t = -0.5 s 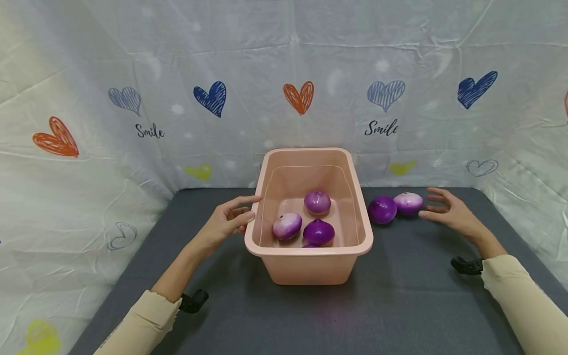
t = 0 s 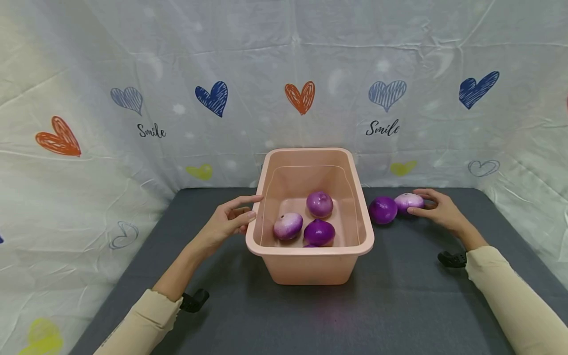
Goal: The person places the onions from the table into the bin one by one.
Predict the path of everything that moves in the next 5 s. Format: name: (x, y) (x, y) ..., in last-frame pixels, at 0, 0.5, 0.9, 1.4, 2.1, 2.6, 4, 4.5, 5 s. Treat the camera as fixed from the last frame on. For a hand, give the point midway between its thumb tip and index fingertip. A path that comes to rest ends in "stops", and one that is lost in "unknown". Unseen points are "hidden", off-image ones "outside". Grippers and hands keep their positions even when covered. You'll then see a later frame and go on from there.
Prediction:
pale purple and white onion: (409, 203) (409, 204) (409, 205) (416, 206) (424, 204) (418, 204) (393, 175) (369, 169) (342, 169)
right hand: (391, 199) (390, 200) (389, 201) (399, 201) (407, 200) (401, 200) (377, 172) (355, 167) (330, 167)

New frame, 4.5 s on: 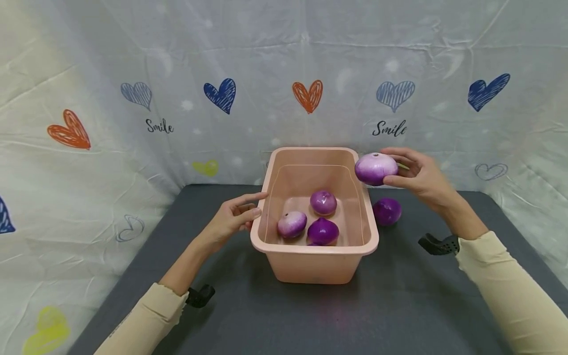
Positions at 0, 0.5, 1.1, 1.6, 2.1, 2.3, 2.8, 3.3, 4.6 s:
pale purple and white onion: (375, 169) (349, 168) (334, 244) stops
dark purple onion: (387, 212) (387, 212) (387, 212) (387, 212) (387, 212) (387, 212) (386, 212) (387, 214) (408, 180)
right hand: (361, 166) (336, 166) (349, 168) (372, 178) (382, 195) (378, 201) (368, 205) (367, 206) (392, 175)

